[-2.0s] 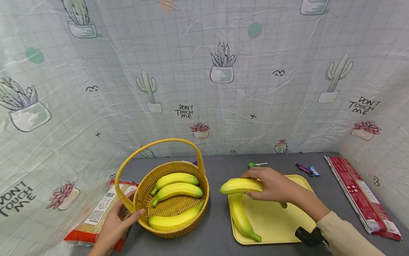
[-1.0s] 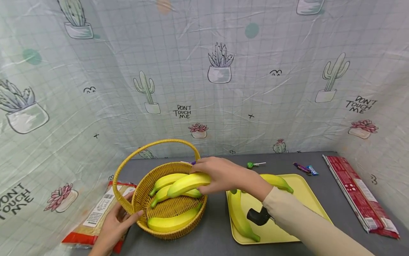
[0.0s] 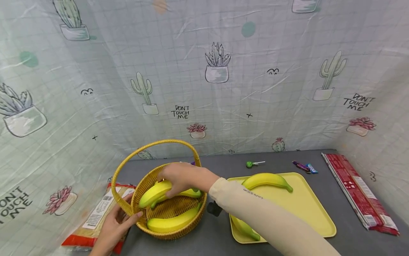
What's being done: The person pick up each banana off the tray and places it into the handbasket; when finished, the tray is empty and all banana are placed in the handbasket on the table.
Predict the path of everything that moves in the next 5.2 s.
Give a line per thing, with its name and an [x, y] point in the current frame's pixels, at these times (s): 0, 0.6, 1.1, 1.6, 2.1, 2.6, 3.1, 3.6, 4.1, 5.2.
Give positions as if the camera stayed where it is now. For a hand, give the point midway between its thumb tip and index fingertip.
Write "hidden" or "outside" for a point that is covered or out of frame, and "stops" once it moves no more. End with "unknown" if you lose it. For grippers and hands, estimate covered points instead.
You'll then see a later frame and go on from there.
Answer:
yellow banana: [164, 188] [167, 195] [165, 202] [165, 203] [170, 203] stops
right hand: [161, 192] [166, 197] [167, 204] [166, 203] [165, 201] [172, 194] [190, 187] [213, 180] [230, 175] [260, 185]

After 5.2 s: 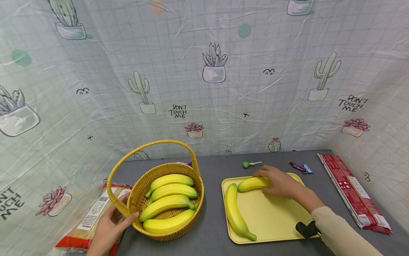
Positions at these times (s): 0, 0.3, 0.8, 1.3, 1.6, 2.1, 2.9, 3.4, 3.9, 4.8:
yellow banana: [262, 182] [263, 183] [265, 182] [258, 176] [250, 176] [228, 178] [180, 180] [167, 183] [167, 178] [169, 178]
right hand: [256, 184] [259, 185] [261, 183] [251, 179] [242, 178] [222, 181] [178, 183] [162, 183] [162, 179] [165, 181]

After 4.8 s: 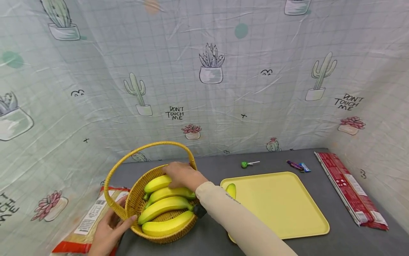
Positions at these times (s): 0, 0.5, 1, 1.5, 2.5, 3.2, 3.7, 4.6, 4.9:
yellow banana: [167, 181] [172, 188] stops
yellow banana: [231, 190] [231, 190] [231, 190] [231, 190] [231, 190] [231, 190] [234, 215] [237, 211] [237, 208]
right hand: [163, 183] [161, 185] [164, 188] [169, 191] [212, 191] [230, 201] [230, 205] [243, 201] [245, 202]

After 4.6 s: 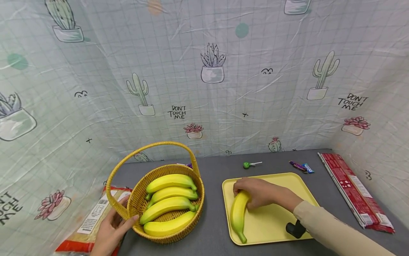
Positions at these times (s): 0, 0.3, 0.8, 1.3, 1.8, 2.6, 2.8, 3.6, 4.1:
yellow banana: [238, 211] [238, 208] [235, 200] [228, 195] [221, 189] [193, 182] [184, 179] [162, 185] [160, 192]
right hand: [244, 201] [246, 202] [243, 199] [233, 195] [226, 188] [201, 180] [191, 178] [173, 183] [171, 190]

